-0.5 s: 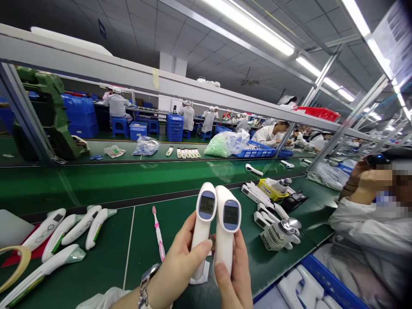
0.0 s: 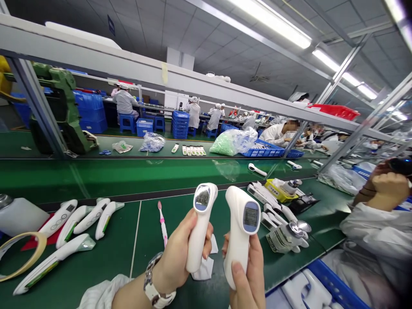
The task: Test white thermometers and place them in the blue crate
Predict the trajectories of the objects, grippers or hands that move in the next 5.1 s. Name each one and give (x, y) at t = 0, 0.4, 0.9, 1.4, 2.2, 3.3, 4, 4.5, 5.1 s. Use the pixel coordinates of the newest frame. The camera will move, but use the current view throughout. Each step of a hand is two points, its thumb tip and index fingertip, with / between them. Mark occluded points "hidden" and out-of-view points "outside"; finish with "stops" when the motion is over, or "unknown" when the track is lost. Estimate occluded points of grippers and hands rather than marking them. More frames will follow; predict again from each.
white infrared thermometer: (202, 220) (200, 221) (189, 213) (186, 209) (198, 214) (193, 211) (213, 237) (211, 234) (208, 231)
white infrared thermometer: (241, 227) (240, 226) (217, 241) (307, 207) (211, 200) (220, 232) (230, 239) stops
left hand: (200, 211)/(209, 224) (196, 208)/(213, 236) (185, 203)/(196, 217) (186, 204)/(199, 215) (191, 205)/(204, 203) (199, 217)/(202, 221) (220, 247)/(218, 243) (218, 247)/(217, 241) (215, 239)/(215, 236)
right hand: (237, 254)/(247, 232) (231, 246)/(238, 229) (222, 259)/(219, 251) (312, 226)/(312, 218) (203, 218)/(208, 210) (239, 246)/(237, 243) outside outside outside

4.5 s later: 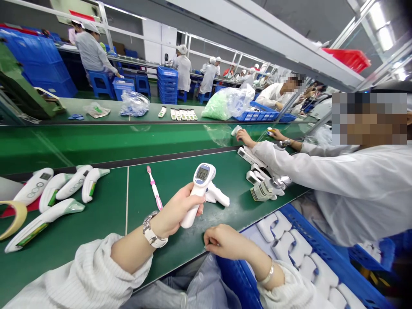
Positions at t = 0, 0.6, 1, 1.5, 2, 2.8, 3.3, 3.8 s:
white infrared thermometer: (199, 189) (196, 187) (196, 187) (193, 186) (191, 183) (191, 185) (194, 183) (196, 187)
left hand: (206, 199)/(205, 195) (203, 193)/(203, 191) (203, 193)/(203, 191) (201, 189)/(201, 190) (200, 189)/(198, 187) (189, 180)/(199, 186) (189, 184)/(199, 173) (190, 187)/(202, 183)
right hand: (209, 248)/(208, 249) (210, 244)/(209, 247) (208, 245)/(204, 247) (207, 249)/(205, 249) (210, 249)/(203, 251) (205, 199)/(214, 196) (197, 195)/(204, 193) (197, 199)/(205, 195)

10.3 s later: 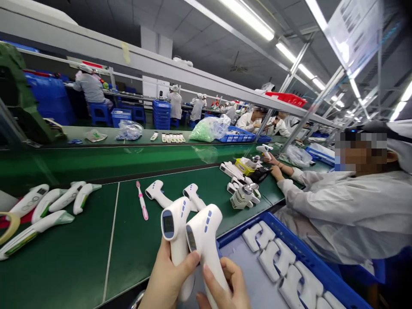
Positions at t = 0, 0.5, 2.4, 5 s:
white infrared thermometer: (178, 236) (172, 233) (170, 224) (205, 254)
white infrared thermometer: hidden (202, 248) hidden (244, 227)
left hand: (198, 242)/(180, 222) (188, 242)/(173, 217) (169, 233)/(161, 216) (194, 292)/(190, 232)

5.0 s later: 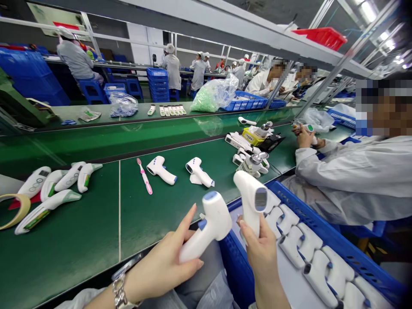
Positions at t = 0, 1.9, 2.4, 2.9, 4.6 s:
white infrared thermometer: (209, 225) (233, 218) (232, 220) (232, 220) hidden
white infrared thermometer: (251, 199) (254, 214) stops
right hand: (241, 221)/(242, 217) (246, 220)/(239, 222) (239, 224)/(237, 237) (234, 207)/(234, 217) unknown

